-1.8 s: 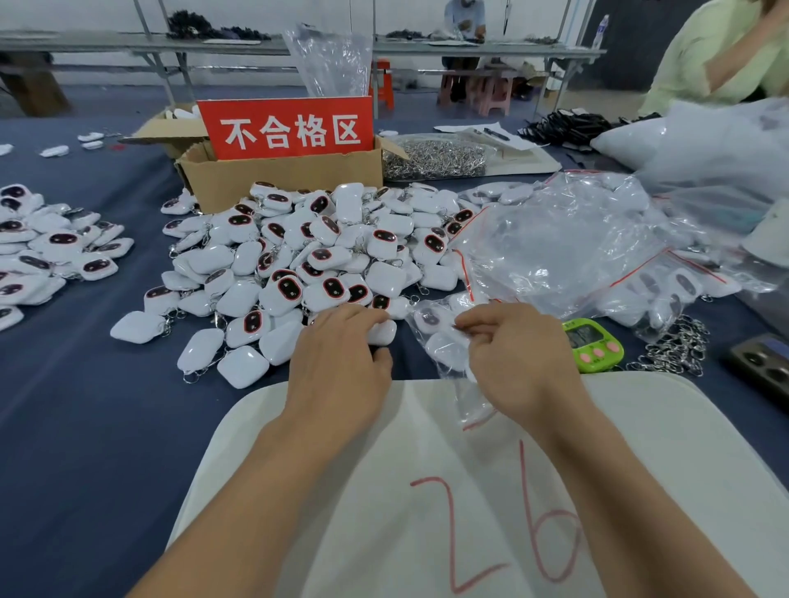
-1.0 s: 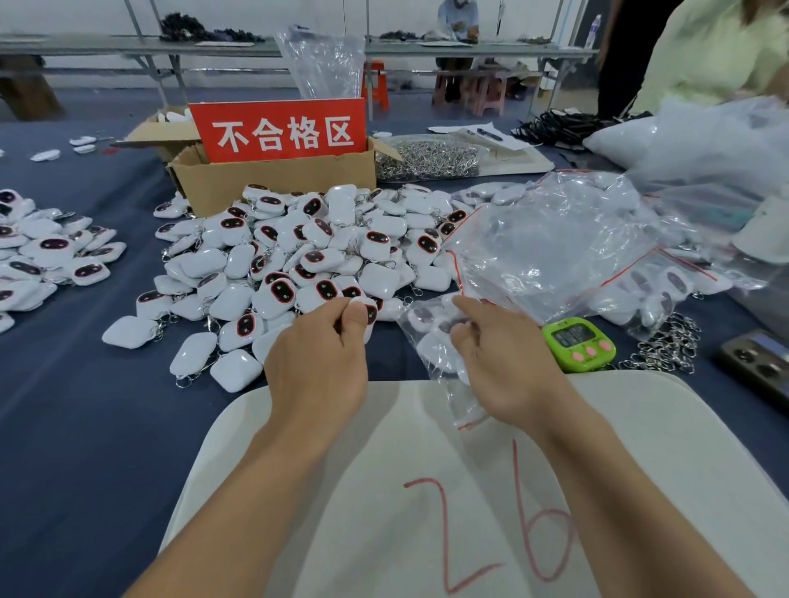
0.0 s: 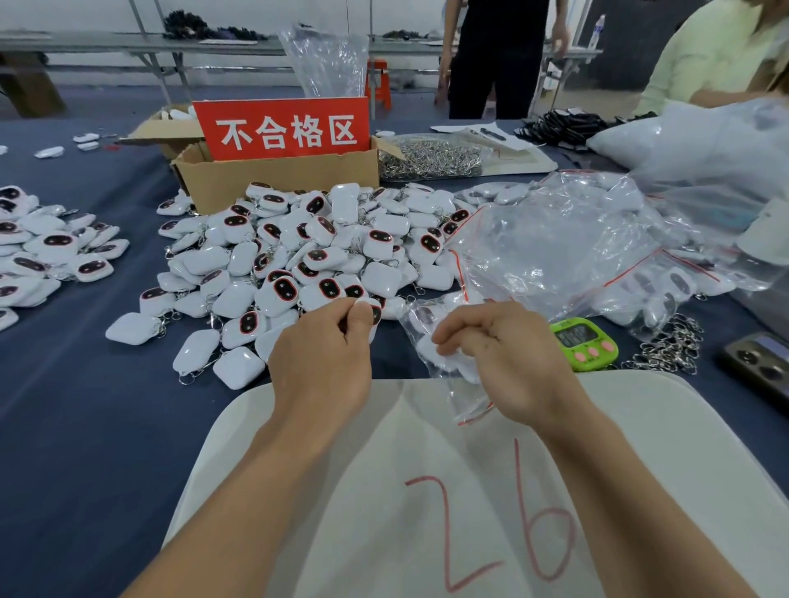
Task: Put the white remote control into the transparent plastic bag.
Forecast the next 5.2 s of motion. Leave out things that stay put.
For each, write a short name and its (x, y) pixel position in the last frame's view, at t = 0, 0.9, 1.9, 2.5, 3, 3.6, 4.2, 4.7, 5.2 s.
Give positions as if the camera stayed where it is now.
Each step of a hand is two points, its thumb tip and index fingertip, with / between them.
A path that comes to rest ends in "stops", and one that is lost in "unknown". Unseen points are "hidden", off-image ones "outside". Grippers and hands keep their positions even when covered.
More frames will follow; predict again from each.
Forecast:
white remote control keychain: (372, 314) (419, 333) (415, 316) (419, 313) (473, 294) (460, 352) hidden hidden hidden
white remote control keychain: hidden hidden hidden hidden (319, 358) (319, 358) hidden hidden (362, 338)
small transparent zip bag of remotes: (445, 350) (456, 396) (456, 396) (456, 396) (469, 348) (448, 328) (457, 334) (447, 334) (453, 344)
left hand: (351, 298)/(349, 342) (412, 320)/(435, 305) (413, 308)/(424, 294) (412, 322)/(422, 307) (491, 401)/(468, 380) (434, 341)/(439, 349) (416, 326)/(415, 344) (354, 345)/(350, 342) (359, 357)/(381, 303)
right hand: (463, 336)/(435, 347) (427, 325)/(405, 321) (410, 331)/(401, 308) (438, 322)/(416, 287) (489, 273)/(485, 288) (462, 349)/(470, 339) (506, 329)/(504, 349) (485, 330)/(461, 338) (495, 335)/(468, 348)

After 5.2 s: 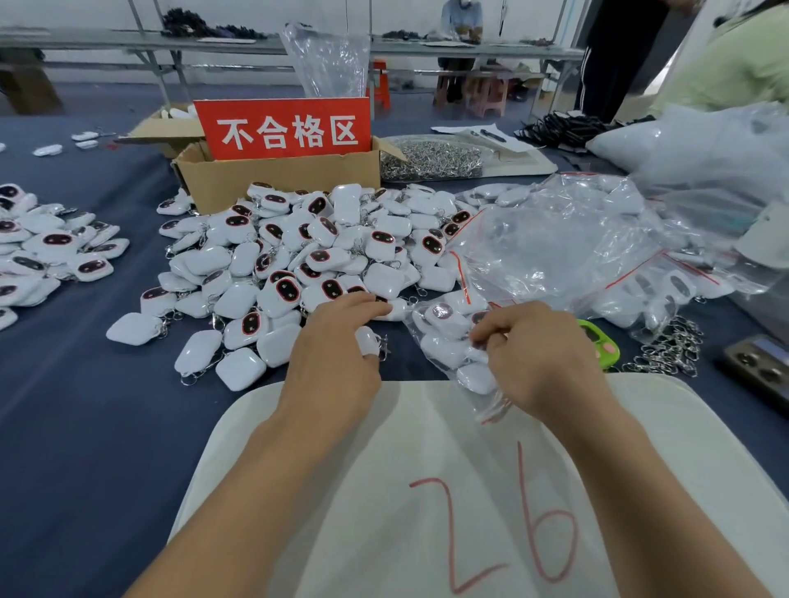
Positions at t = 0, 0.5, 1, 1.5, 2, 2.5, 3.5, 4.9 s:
white remote control keychain: (366, 340) (376, 327) (407, 317) (408, 310) (420, 334) (408, 330) (420, 321) (479, 339)
small transparent zip bag of remotes: (456, 346) (537, 357) (537, 357) (537, 357) (537, 357) (537, 357) (537, 357) (468, 353)
left hand: (362, 358)/(384, 305) (388, 340)/(383, 283) (389, 344)/(406, 290) (413, 338)/(403, 351) (407, 334)/(425, 310) (405, 315)/(411, 302) (412, 331)/(423, 306) (448, 342)/(447, 363)
right hand: (498, 337)/(471, 350) (453, 318)/(423, 300) (404, 327)/(387, 311) (418, 315)/(417, 308) (415, 329)/(417, 329) (403, 349)/(400, 323) (436, 330)/(415, 293) (467, 346)/(460, 327)

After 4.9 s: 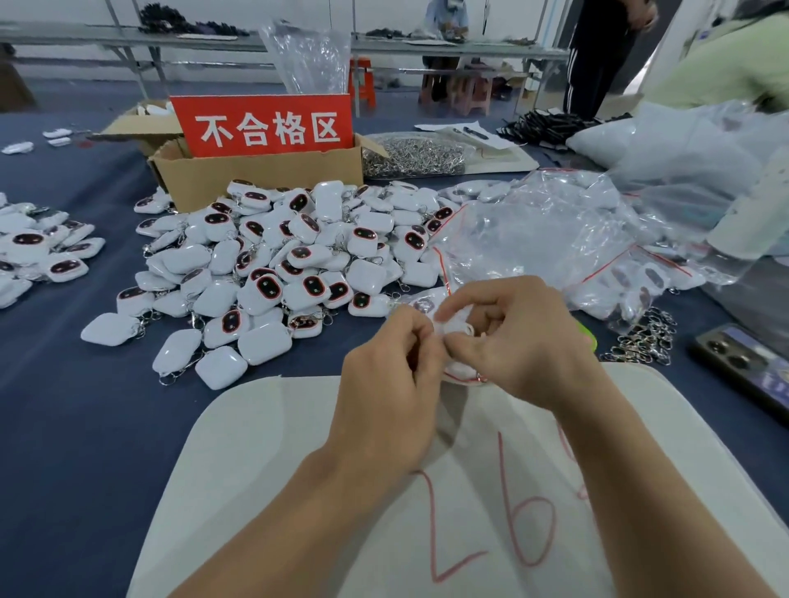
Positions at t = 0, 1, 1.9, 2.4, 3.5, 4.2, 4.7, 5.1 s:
white remote control keychain: (307, 291) (307, 291) (323, 306) (331, 297) (402, 302) (403, 329) (404, 324) (405, 306)
small transparent zip bag of remotes: (449, 345) (457, 346) (456, 353) (514, 361) stops
left hand: (429, 335)/(428, 355) (358, 309)/(360, 334) (322, 328)/(313, 291) (316, 300)/(310, 331) (403, 322)/(414, 293) (395, 313)/(410, 302) (402, 311)/(416, 299) (399, 307)/(401, 293)
right hand: (448, 338)/(441, 320) (478, 313)/(476, 309) (492, 317)/(456, 317) (451, 338)/(433, 352) (406, 308)/(385, 313) (402, 333)/(377, 328) (396, 349)/(377, 331) (408, 316)/(406, 305)

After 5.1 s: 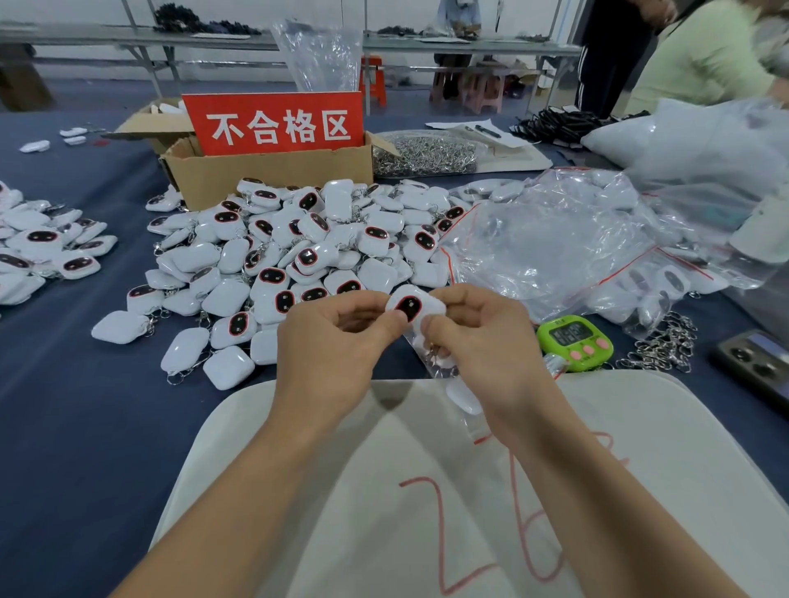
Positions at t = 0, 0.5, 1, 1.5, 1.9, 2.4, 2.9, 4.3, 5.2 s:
white remote control keychain: (414, 309) (411, 312) (407, 309) (530, 295) (479, 339) hidden hidden hidden hidden
white remote control keychain: hidden hidden hidden (316, 327) (316, 327) (316, 327) hidden (401, 318) (425, 325)
small transparent zip bag of remotes: (451, 372) (451, 372) (451, 372) (481, 349) (479, 360) (441, 312) (459, 345) (444, 401) (444, 401)
left hand: (408, 309)/(410, 295) (411, 317)/(425, 295) (398, 298)/(411, 318) (526, 414)/(491, 384) (451, 356)/(455, 368) (457, 343)/(456, 364) (355, 297)/(358, 313) (381, 298)/(395, 296) (400, 304)/(423, 299)
right hand: (417, 319)/(416, 308) (431, 319)/(410, 299) (411, 306)/(422, 346) (533, 291)/(559, 313) (488, 336)/(513, 343) (474, 352)/(472, 347) (489, 348)/(451, 295) (400, 336)/(397, 295) (425, 316)/(401, 324)

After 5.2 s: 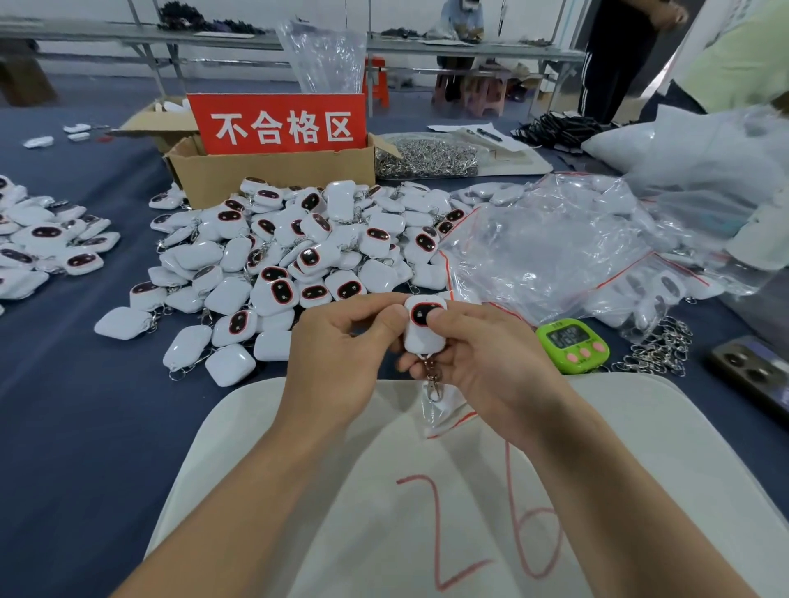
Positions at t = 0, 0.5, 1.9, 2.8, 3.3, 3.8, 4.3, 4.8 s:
white remote control keychain: (425, 325) (411, 324) (417, 308) (494, 285) hidden hidden hidden hidden
small transparent zip bag of remotes: (444, 401) (444, 401) (444, 401) (464, 349) (431, 323) (438, 345) (436, 300) (405, 322)
left hand: (401, 305)/(423, 300) (407, 314)/(419, 303) (414, 314)/(424, 298) (460, 390)/(458, 370) (425, 329)/(428, 327) (398, 400)/(428, 370) (388, 226)/(392, 204) (372, 247)/(376, 246)
right hand: (425, 317)/(401, 325) (407, 347)/(385, 332) (437, 319)/(416, 286) (493, 296)/(491, 288) (437, 336)/(442, 335) (496, 373)/(469, 356) (507, 237)/(512, 235) (444, 263)/(437, 271)

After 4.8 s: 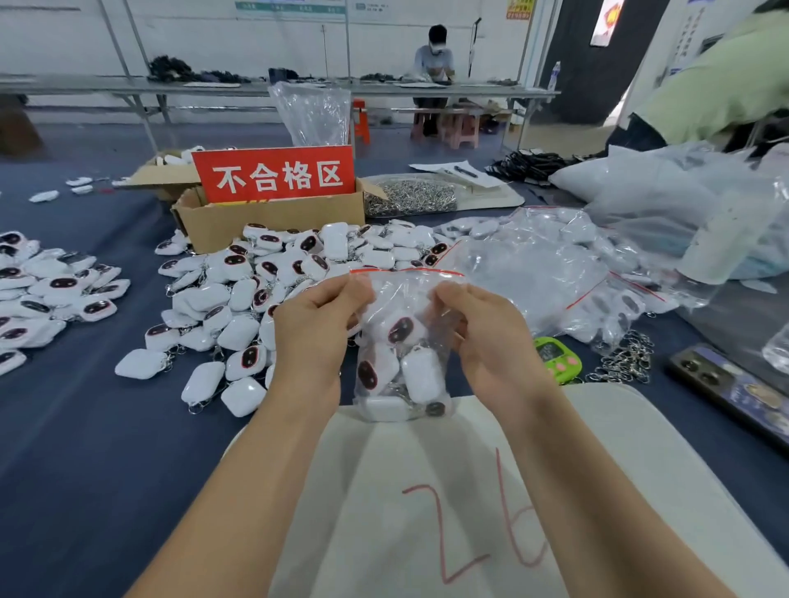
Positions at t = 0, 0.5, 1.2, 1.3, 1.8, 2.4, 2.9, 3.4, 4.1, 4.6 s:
small transparent zip bag of remotes: (402, 349) (401, 353) (399, 357) (399, 359) (402, 363) (404, 362) (394, 361) (399, 363) (413, 329) (516, 280)
left hand: (370, 285)/(374, 284) (359, 293)/(363, 295) (378, 294)/(380, 313) (378, 295)/(377, 315) (412, 305)/(405, 305) (386, 298)/(405, 314) (348, 293)/(367, 321) (361, 286)/(381, 304) (420, 350)/(412, 333) (400, 358)/(398, 316)
right hand: (433, 296)/(427, 303) (442, 292)/(433, 299) (428, 299)/(429, 306) (426, 302)/(427, 308) (414, 305)/(409, 315) (428, 294)/(411, 307) (449, 289)/(423, 305) (430, 290)/(418, 318) (396, 333)/(401, 325) (513, 238)/(540, 240)

